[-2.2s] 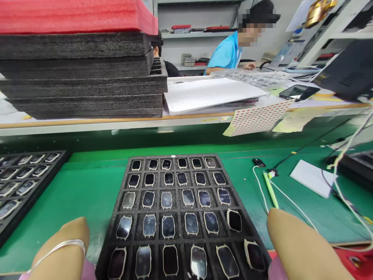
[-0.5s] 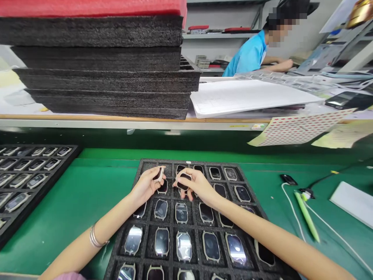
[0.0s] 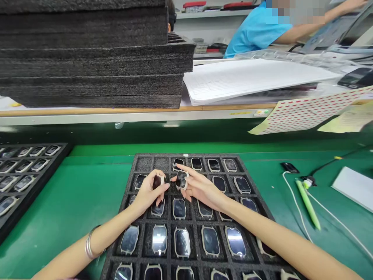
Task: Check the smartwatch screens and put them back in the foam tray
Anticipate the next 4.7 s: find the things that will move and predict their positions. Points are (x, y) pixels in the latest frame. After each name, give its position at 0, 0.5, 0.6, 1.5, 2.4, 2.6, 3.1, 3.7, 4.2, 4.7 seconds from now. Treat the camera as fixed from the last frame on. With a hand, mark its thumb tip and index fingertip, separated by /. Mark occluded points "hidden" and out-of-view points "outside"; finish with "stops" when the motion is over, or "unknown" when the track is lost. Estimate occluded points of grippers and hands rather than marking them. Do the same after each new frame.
silver smartwatch: (157, 182) (162, 190) (162, 191) (162, 194) (161, 192) (160, 192) (160, 191) (159, 190) (163, 186) (162, 189)
silver smartwatch: (182, 180) (180, 190) (180, 190) (180, 189) (180, 190) (180, 191) (180, 190) (181, 190) (182, 185) (183, 188)
left hand: (170, 183)/(165, 178) (171, 189)/(165, 179) (170, 190)/(165, 180) (170, 193)/(168, 186) (168, 193)/(167, 185) (169, 193)/(168, 185) (168, 193)/(166, 185) (168, 191)/(165, 185) (163, 183)/(167, 174) (162, 190)/(166, 177)
right hand: (186, 178)/(177, 165) (183, 184)/(172, 179) (184, 184)/(171, 179) (182, 187)/(173, 177) (182, 189)/(173, 177) (182, 189)/(173, 177) (182, 188)/(172, 177) (183, 188)/(173, 177) (183, 184)/(175, 174) (184, 190)/(176, 173)

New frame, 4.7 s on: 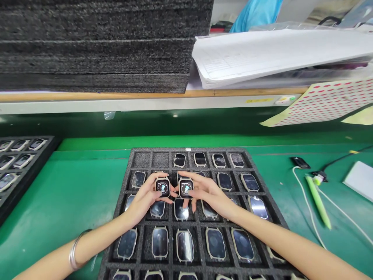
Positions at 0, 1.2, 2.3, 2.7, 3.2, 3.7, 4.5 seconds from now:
silver smartwatch: (163, 187) (160, 190) (142, 168) (144, 160) stops
silver smartwatch: (186, 187) (185, 192) (163, 160) stops
silver smartwatch: (180, 159) (180, 159) (180, 159) (180, 159) (186, 156) (177, 177) (177, 185)
silver smartwatch: (199, 159) (199, 159) (199, 159) (199, 159) (215, 161) (207, 178) (203, 188)
left hand: (163, 190)/(167, 175) (166, 190)/(168, 176) (149, 172)/(145, 150) (152, 163)/(154, 149) (190, 160)/(189, 159) (183, 168)/(186, 169) (187, 191)/(188, 173)
right hand: (188, 191)/(178, 171) (187, 184)/(175, 175) (172, 158)/(169, 149) (198, 161)/(197, 159) (203, 159)/(203, 163) (212, 180)/(200, 162) (209, 190)/(195, 172)

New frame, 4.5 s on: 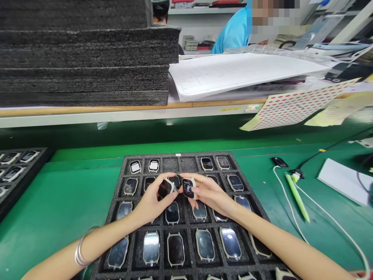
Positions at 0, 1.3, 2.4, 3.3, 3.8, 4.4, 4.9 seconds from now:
silver smartwatch: (188, 187) (187, 192) (188, 189) (193, 186) (192, 186) (189, 188) (189, 165)
left hand: (175, 192)/(176, 175) (172, 193)/(176, 180) (170, 191)/(173, 178) (169, 190)/(173, 175) (169, 187)/(170, 173) (170, 185)/(171, 173) (173, 185)/(170, 168)
right hand: (193, 188)/(181, 174) (189, 193)/(179, 178) (190, 190)/(180, 176) (193, 190)/(184, 171) (191, 196)/(184, 171) (188, 201)/(183, 174) (189, 171)/(184, 156)

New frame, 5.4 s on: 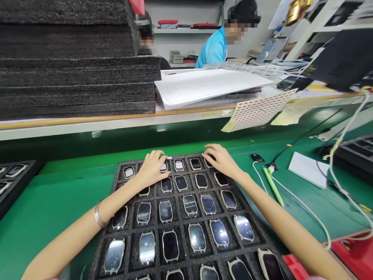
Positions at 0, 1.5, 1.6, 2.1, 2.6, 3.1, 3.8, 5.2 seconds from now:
silver smartwatch: (164, 166) (155, 167) stops
silver smartwatch: (195, 163) (173, 191) (169, 186) (163, 185) (164, 188) (165, 188) (163, 187) (161, 186)
silver smartwatch: (209, 160) (197, 174) (193, 177) (189, 180) (189, 183) stops
left hand: (170, 171)/(170, 159) (180, 181)/(183, 179) (182, 186)/(180, 179) (175, 189)/(175, 175) (171, 191)/(176, 178) (171, 191)/(175, 177) (170, 190)/(175, 175) (167, 188)/(172, 177)
right hand: (204, 156)/(203, 158) (197, 169)/(191, 167) (196, 172)/(186, 167) (194, 181)/(183, 166) (194, 182)/(182, 169) (192, 183)/(181, 169) (190, 184)/(179, 172) (188, 184)/(179, 171)

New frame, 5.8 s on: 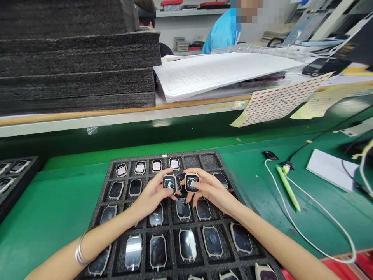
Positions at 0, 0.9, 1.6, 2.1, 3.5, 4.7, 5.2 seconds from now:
silver smartwatch: (170, 184) (169, 182) (172, 178) (180, 173) hidden (191, 163) (191, 163)
silver smartwatch: (192, 182) (194, 185) (204, 157) stops
silver smartwatch: hidden hidden (199, 184) (199, 184) (180, 198) (170, 194) (169, 192)
silver smartwatch: (221, 180) (221, 180) (221, 180) (223, 183) (226, 187) (197, 191) (197, 191)
left hand: (173, 189)/(175, 170) (170, 185)/(174, 169) (179, 176)/(179, 165) (188, 176)/(185, 159) (186, 192)/(183, 183) (176, 197)/(181, 182) (175, 197)/(180, 182)
right hand: (192, 183)/(185, 172) (191, 186)/(185, 168) (202, 162)/(201, 152) (220, 172)/(219, 172) (217, 179)/(200, 163) (199, 190)/(187, 177) (199, 191)/(187, 178)

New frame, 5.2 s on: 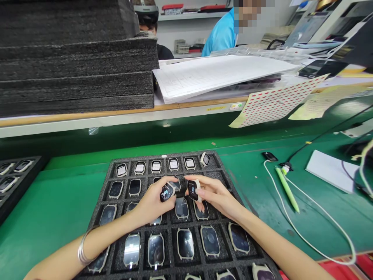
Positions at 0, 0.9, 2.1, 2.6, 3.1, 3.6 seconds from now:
silver smartwatch: (167, 191) (166, 190) (170, 185) (171, 187) (168, 182) (168, 185)
silver smartwatch: (194, 189) (193, 189) (194, 187) (195, 189) (196, 185) (213, 177)
left hand: (174, 196)/(179, 182) (171, 194)/(177, 183) (171, 188)/(175, 175) (173, 189)/(177, 176) (171, 183)/(172, 170) (173, 182)/(173, 173)
right hand: (196, 190)/(185, 177) (195, 189)/(185, 177) (195, 188)/(187, 170) (193, 190)/(186, 173) (195, 197)/(189, 172) (211, 186)/(207, 167)

